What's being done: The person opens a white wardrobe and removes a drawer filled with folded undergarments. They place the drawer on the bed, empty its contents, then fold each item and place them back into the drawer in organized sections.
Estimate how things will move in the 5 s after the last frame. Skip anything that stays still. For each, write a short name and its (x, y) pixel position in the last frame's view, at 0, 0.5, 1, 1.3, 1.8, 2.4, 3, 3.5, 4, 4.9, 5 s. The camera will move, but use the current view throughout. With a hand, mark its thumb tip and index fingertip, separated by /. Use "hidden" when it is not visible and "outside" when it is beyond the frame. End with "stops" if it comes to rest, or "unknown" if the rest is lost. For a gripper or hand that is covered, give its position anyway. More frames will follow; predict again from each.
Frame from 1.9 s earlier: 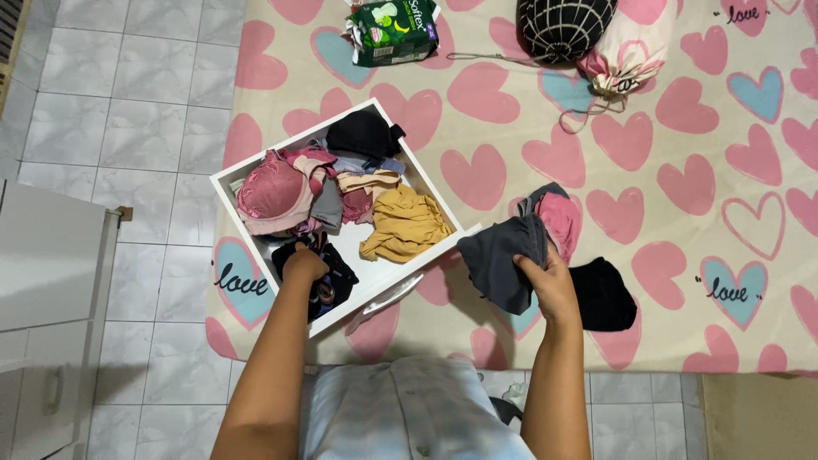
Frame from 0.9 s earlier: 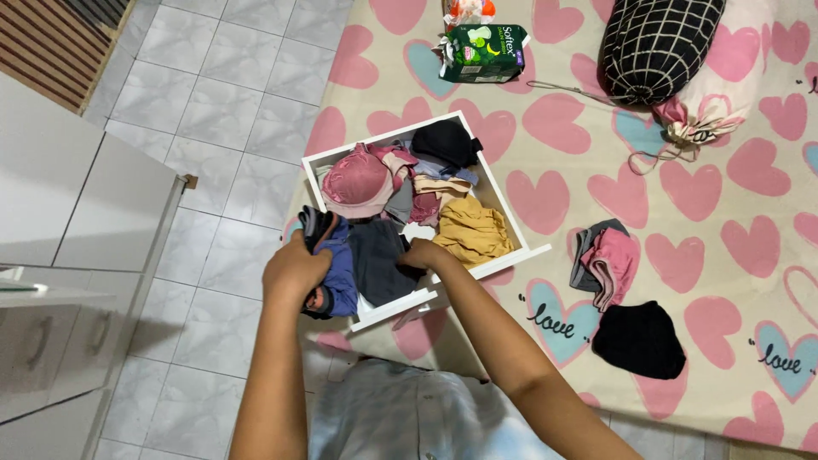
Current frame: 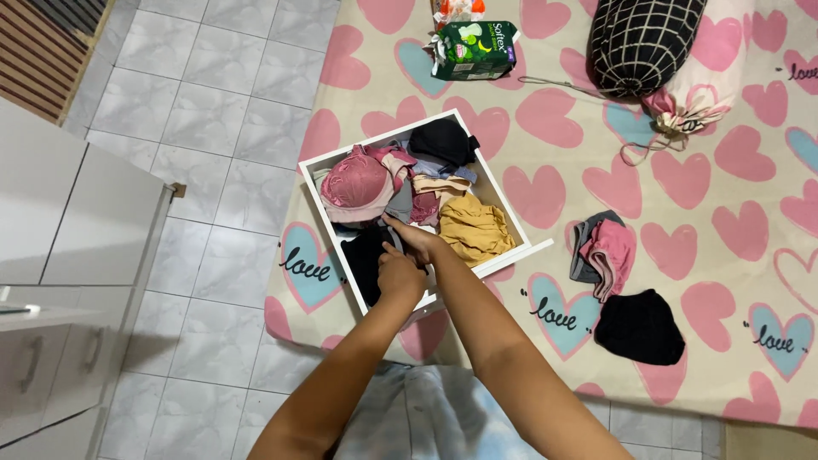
stack of black and blue underwear: (367, 262) (368, 262) (372, 262) (360, 279) stops
gray underwear with light waistband: (585, 244) (585, 244) (585, 244) (585, 244) (585, 244) (585, 244) (614, 230) (611, 260) (610, 257) (593, 344) (581, 332)
pink underwear: (611, 254) (611, 254) (611, 254) (611, 254) (609, 222) (689, 258) (680, 274) stops
left hand: (419, 271)/(384, 243) (387, 266)/(376, 243) (393, 270)/(377, 244) (463, 244)/(444, 231) (573, 279)/(569, 270) (555, 273)/(541, 265) (642, 219)/(648, 217) (633, 230)/(620, 206) (605, 227)/(596, 219) (629, 325)/(641, 289) (612, 319)/(611, 297)
right hand: (387, 217)/(386, 235) (386, 248)/(398, 250) (492, 232)/(485, 222) (583, 309)/(585, 310) (577, 243)/(615, 219) (718, 266)/(727, 269) (628, 240)/(634, 205) (673, 272)/(672, 269) (776, 282)/(760, 264) (632, 335)/(637, 290) (624, 336)/(628, 287)

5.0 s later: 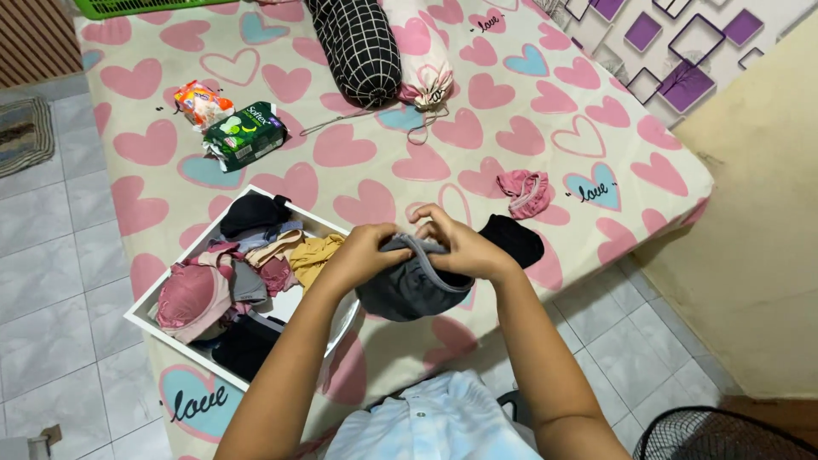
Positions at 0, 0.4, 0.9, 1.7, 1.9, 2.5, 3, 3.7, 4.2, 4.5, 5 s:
gray underwear with light waistband: (412, 281) (399, 234) (433, 236) (420, 221) (422, 220) (424, 225) (441, 201) (283, 269) (292, 272) (295, 259) (299, 263)
left hand: (409, 256)/(405, 240) (379, 210)/(366, 204) (417, 279)/(412, 274) (407, 226)/(377, 219) (408, 224)/(375, 215) (418, 228)/(411, 219) (442, 243)/(442, 222) (273, 278)/(291, 277) (318, 291)/(272, 278) (352, 277)/(335, 242) (337, 254)/(305, 240)
right hand: (430, 263)/(409, 225) (445, 213)/(437, 205) (472, 258)/(466, 254) (512, 152)/(507, 127) (530, 142)/(528, 108) (518, 139)/(526, 81) (444, 233)/(416, 179) (319, 258)/(321, 251) (343, 252)/(339, 245) (344, 230)/(337, 222) (482, 224)/(478, 222)

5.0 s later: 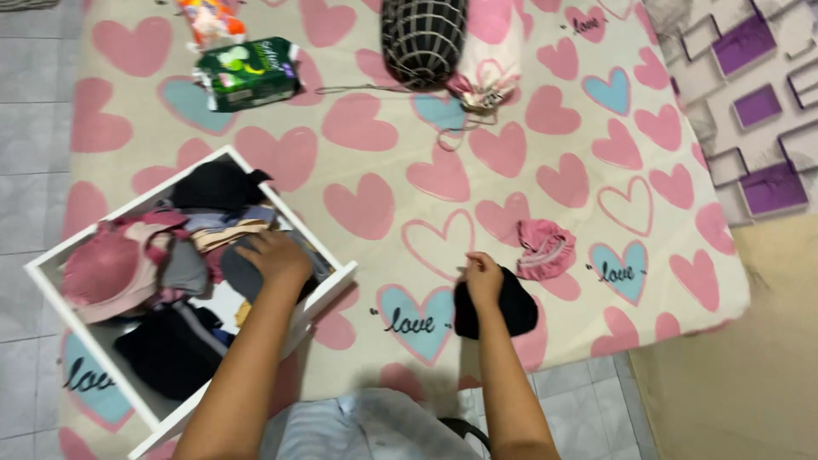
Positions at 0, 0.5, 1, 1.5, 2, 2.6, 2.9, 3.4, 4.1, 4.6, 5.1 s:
gray underwear with light waistband: (262, 264) (299, 260) (299, 260) (299, 260) (299, 260) (299, 260) (299, 260) (299, 260) (299, 260) (299, 260) hidden
black underwear: (498, 304) (485, 301) (471, 297) (447, 276) (435, 257) (448, 293) (437, 324) (445, 283) (435, 282) (437, 258) (271, 272)
left hand: (307, 250)/(276, 222) (434, 298)/(434, 288) (444, 285)/(431, 270) (451, 257)/(447, 266) (411, 214)/(405, 232) (459, 268)/(454, 253) (455, 284)/(460, 261) (411, 329)/(415, 308) (414, 295)/(404, 275) (405, 271)/(423, 274) (266, 285)/(262, 285)
right hand: (473, 262)/(469, 258) (480, 299)/(499, 278) (507, 289)/(512, 291) (455, 283)/(454, 273) (467, 249)/(462, 243) (474, 269)/(476, 241) (480, 299)/(472, 287) (466, 329)/(464, 312) (433, 279)/(441, 267) (445, 260)/(441, 235) (308, 262)/(312, 249)

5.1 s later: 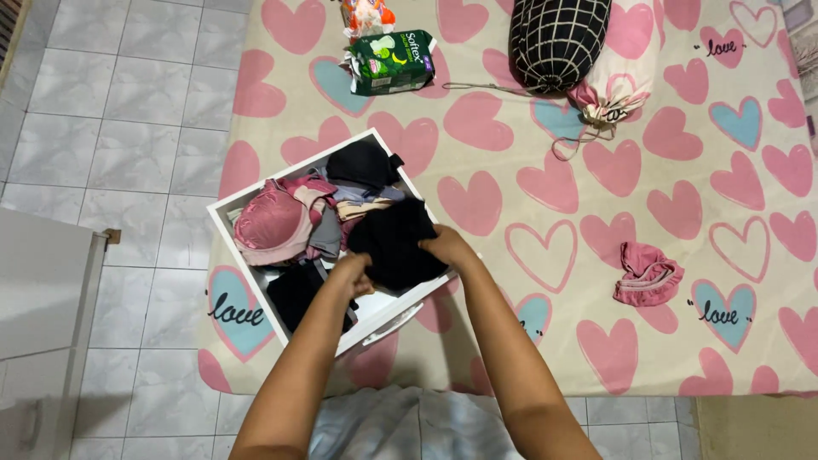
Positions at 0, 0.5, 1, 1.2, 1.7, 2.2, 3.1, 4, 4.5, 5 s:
black underwear: (397, 245) (392, 227) (390, 236) (447, 237) stops
pink underwear: (648, 275) (648, 275) (648, 275) (649, 272) (651, 270) (626, 289) (556, 285) (578, 276) (366, 249) (355, 255)
left hand: (373, 258)/(368, 257) (423, 248)/(405, 204) (408, 227)/(373, 187) (497, 245)/(494, 201) (586, 315)/(594, 263) (584, 276)/(607, 241) (507, 311)/(501, 289) (494, 271)/(529, 290) (350, 240)/(334, 211) (380, 286)/(378, 233)
right hand: (421, 245)/(423, 233) (442, 220)/(447, 222) (591, 293)/(586, 296) (620, 288)/(616, 288) (625, 283)/(614, 274) (594, 278)/(600, 240) (552, 320)/(549, 314) (572, 263)/(562, 253) (406, 259)/(421, 239) (393, 266)/(392, 249)

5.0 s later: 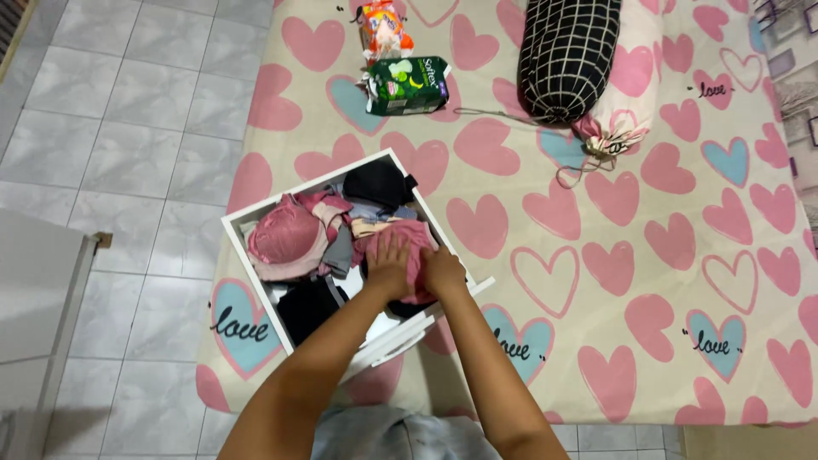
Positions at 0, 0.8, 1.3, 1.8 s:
pink underwear: (401, 256) (404, 244) (403, 223) (403, 223)
left hand: (410, 288)/(408, 237) (414, 293)/(407, 238) (389, 202)/(401, 172) (366, 222)/(359, 193)
right hand: (424, 268)/(423, 252) (428, 185)/(435, 177) (406, 204)/(407, 182) (470, 235)/(491, 211)

